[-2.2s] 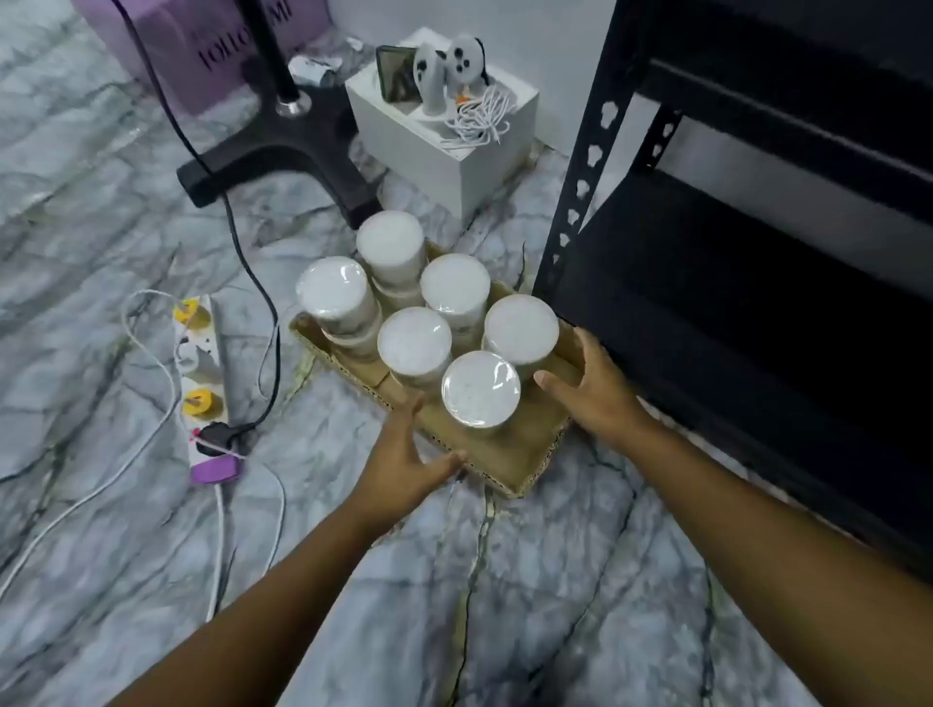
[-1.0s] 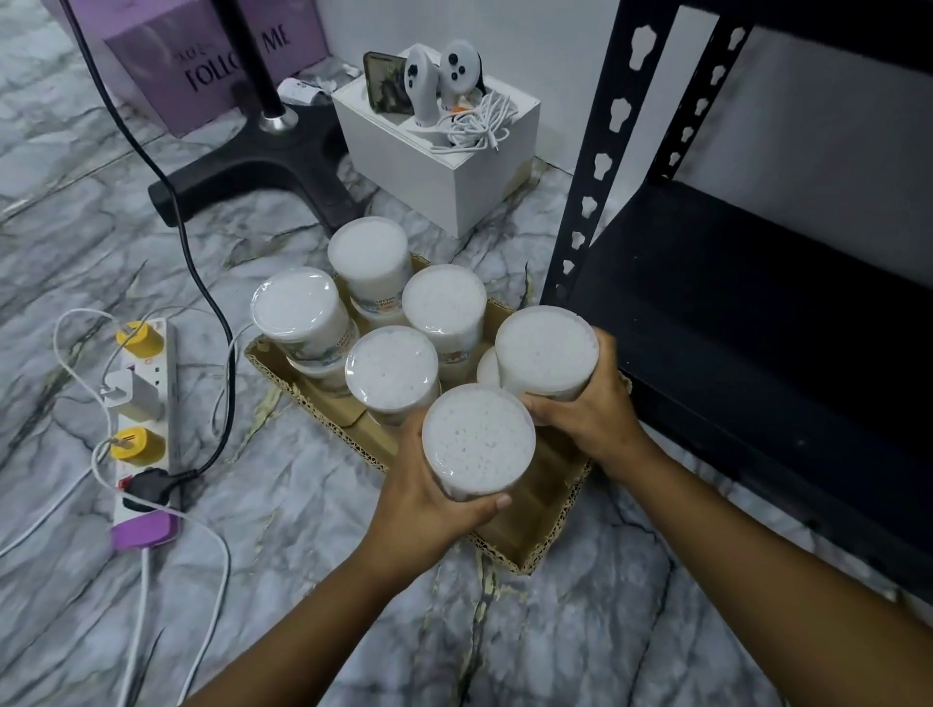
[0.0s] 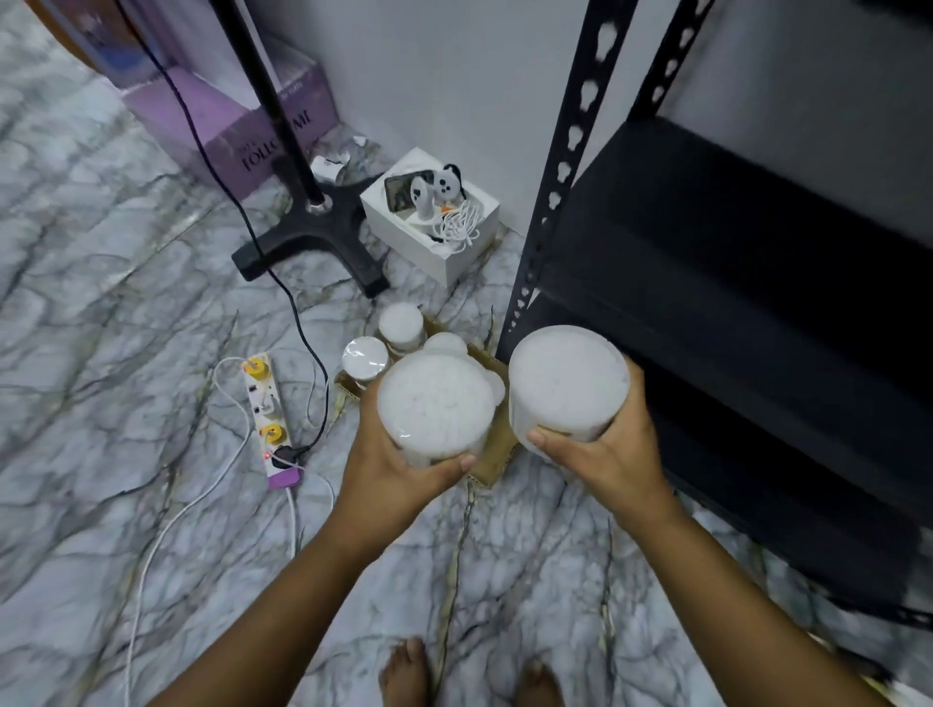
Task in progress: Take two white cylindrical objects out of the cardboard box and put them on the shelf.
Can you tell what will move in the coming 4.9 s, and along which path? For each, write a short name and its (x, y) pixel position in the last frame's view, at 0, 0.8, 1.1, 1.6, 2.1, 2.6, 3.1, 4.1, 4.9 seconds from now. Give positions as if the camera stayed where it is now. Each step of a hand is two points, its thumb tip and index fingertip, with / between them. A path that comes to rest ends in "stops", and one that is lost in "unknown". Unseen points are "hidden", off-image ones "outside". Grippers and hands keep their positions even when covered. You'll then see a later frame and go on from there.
white cylindrical tub: (436, 410) hidden hidden hidden hidden hidden hidden outside outside
white cylindrical tub: (567, 389) hidden hidden hidden hidden hidden hidden outside outside

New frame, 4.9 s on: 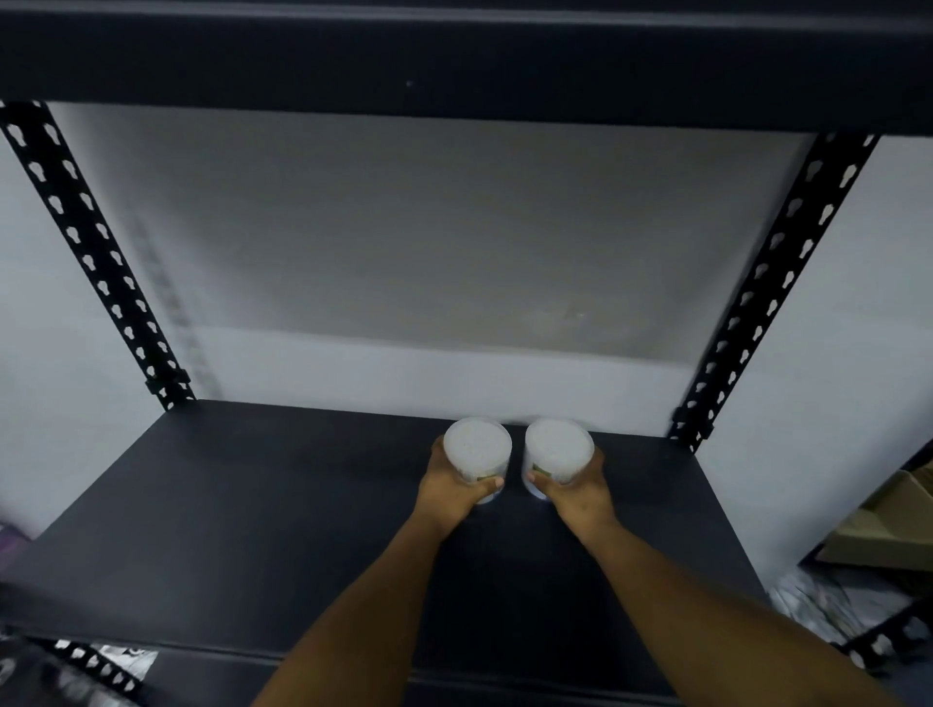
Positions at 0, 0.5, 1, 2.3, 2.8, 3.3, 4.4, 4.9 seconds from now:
left hand: (500, 485)/(457, 435) (505, 485)/(444, 431) (455, 511)/(423, 461) outside outside outside outside outside
right hand: (530, 477)/(579, 439) (522, 476)/(587, 438) (522, 518)/(577, 493) outside outside outside outside outside

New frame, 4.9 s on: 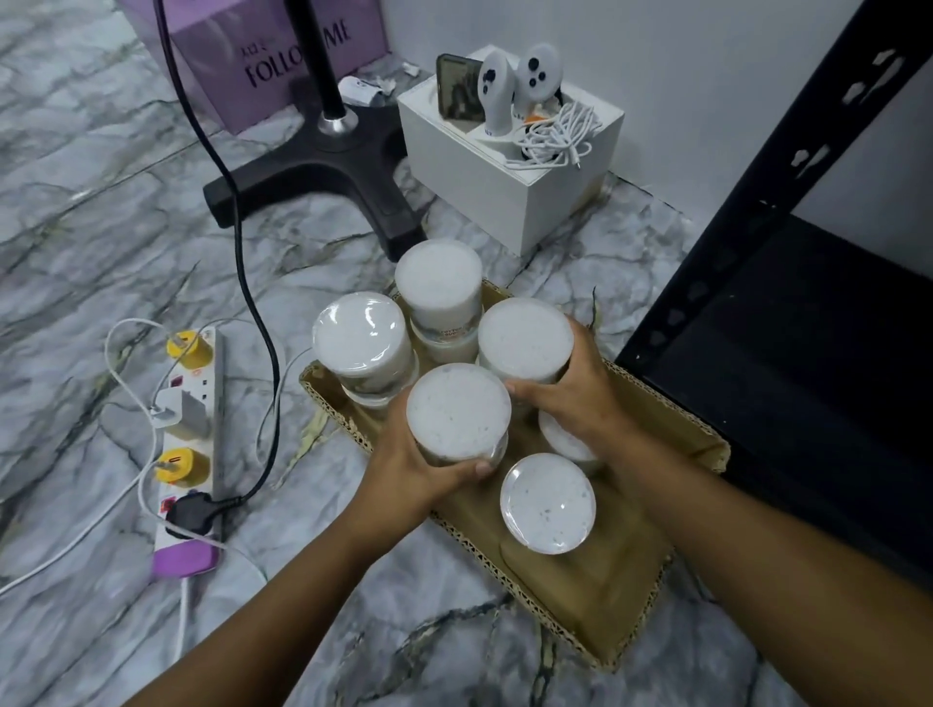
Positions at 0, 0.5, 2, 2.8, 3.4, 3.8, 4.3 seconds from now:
white cylindrical tub: (525, 347) (548, 359) hidden hidden hidden hidden hidden
right hand: (495, 388)/(542, 311) (516, 401)/(567, 319) unknown

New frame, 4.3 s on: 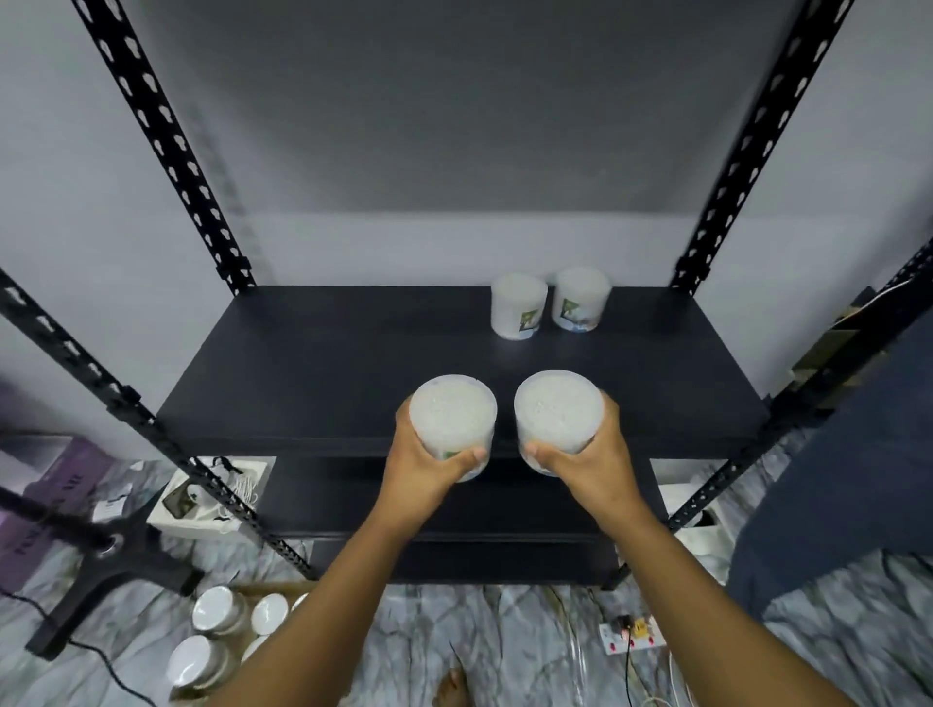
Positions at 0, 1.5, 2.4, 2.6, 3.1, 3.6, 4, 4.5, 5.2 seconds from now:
white cylindrical tub: (453, 423) (467, 328) (463, 309) stops
white cylindrical tub: (557, 418) (532, 332) (522, 310) stops
left hand: (487, 451)/(428, 389) (490, 349)/(453, 307) (482, 324)/(446, 290) (482, 321)/(446, 284) (481, 319)/(446, 284) (460, 341)/(427, 315) (470, 373)/(446, 339) (493, 470)/(455, 426) (309, 618)/(263, 571)
right hand: (526, 446)/(582, 385) (509, 347)/(542, 310) (499, 324)/(530, 293) (501, 323)/(531, 291) (500, 322)/(533, 287) (508, 344)/(545, 311) (515, 376)/(543, 344) (541, 471)/(563, 421) (376, 594)/(404, 518)

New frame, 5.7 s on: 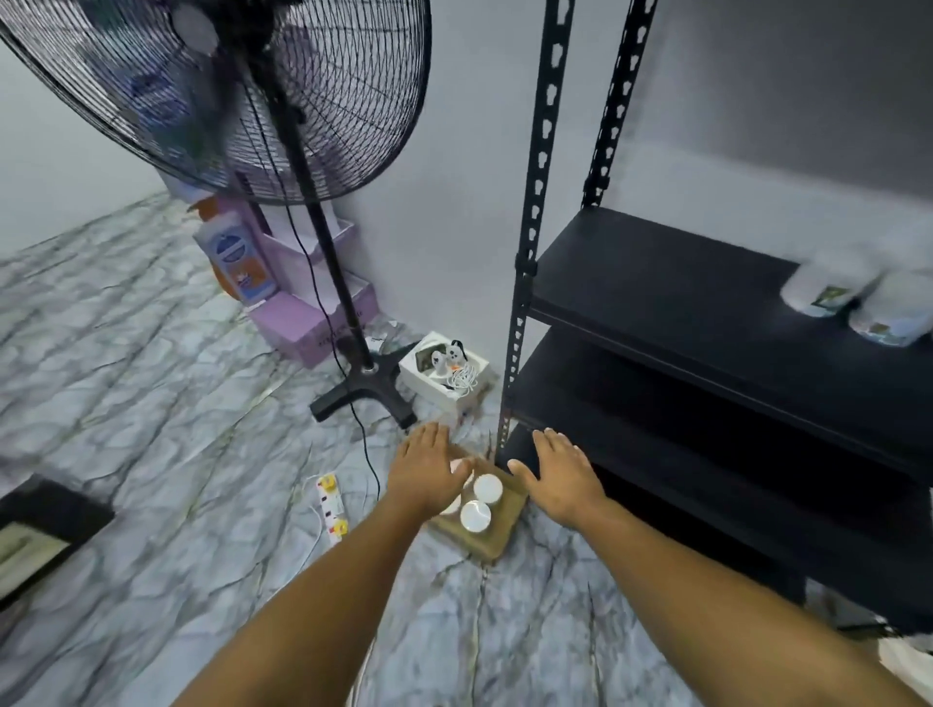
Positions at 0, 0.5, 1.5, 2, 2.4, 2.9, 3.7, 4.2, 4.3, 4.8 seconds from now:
white cylindrical tub: (412, 473) (412, 473) (408, 471) (410, 471) (409, 471) (406, 470) (379, 441) (356, 416) (355, 414) (414, 420)
white cylindrical tub: (432, 448) (432, 448) (431, 448) (430, 447) (431, 449) (436, 457) (421, 424) (417, 400) (420, 398) (498, 418)
left hand: (469, 454)/(443, 420) (420, 437)/(399, 430) (416, 486)/(398, 464) (423, 481)/(402, 464) (422, 482)/(397, 463) (422, 482)/(399, 462) (402, 458)/(370, 431) (384, 443)/(347, 405) (383, 443)/(344, 403) (445, 455)/(401, 398)
right hand: (514, 459)/(538, 426) (447, 434)/(463, 426) (429, 464)/(437, 437) (423, 462)/(435, 433) (424, 464)/(437, 436) (429, 473)/(441, 443) (409, 447)/(431, 410) (396, 426)/(435, 384) (397, 427)/(439, 383) (466, 453)/(521, 396)

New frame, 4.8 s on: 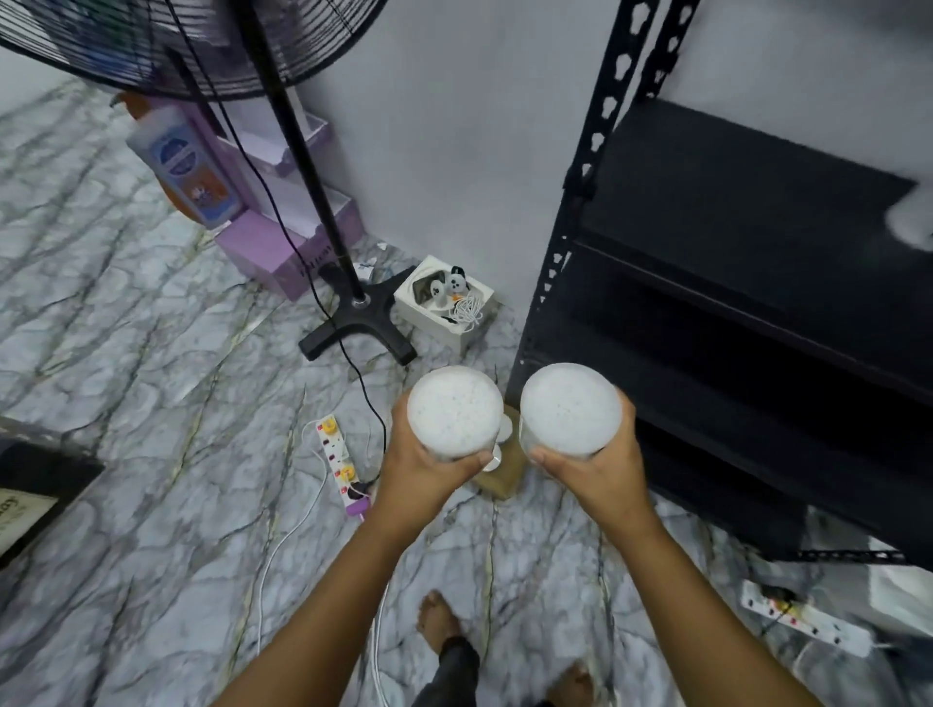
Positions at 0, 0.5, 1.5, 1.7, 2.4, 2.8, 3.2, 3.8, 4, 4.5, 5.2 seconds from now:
white cylindrical tub: (455, 415) (709, 487) outside outside (904, 237) (896, 213) (885, 194) (874, 175) (875, 170) (868, 167) (883, 167)
white cylindrical tub: (569, 413) (906, 524) outside outside outside outside outside outside outside outside outside
left hand: (496, 456)/(432, 382) (769, 556)/(676, 439) outside outside/(927, 241) outside/(887, 204) (921, 252)/(881, 180) (907, 232)/(871, 165) (891, 211)/(858, 149) (889, 207)/(858, 145) (888, 200)/(849, 141) (900, 204)/(852, 170)
right hand: (527, 457)/(592, 380) (838, 569)/(927, 473) outside outside outside outside (923, 241)/outside (917, 210)/outside (909, 210)/outside (908, 210)/outside (931, 211)/outside

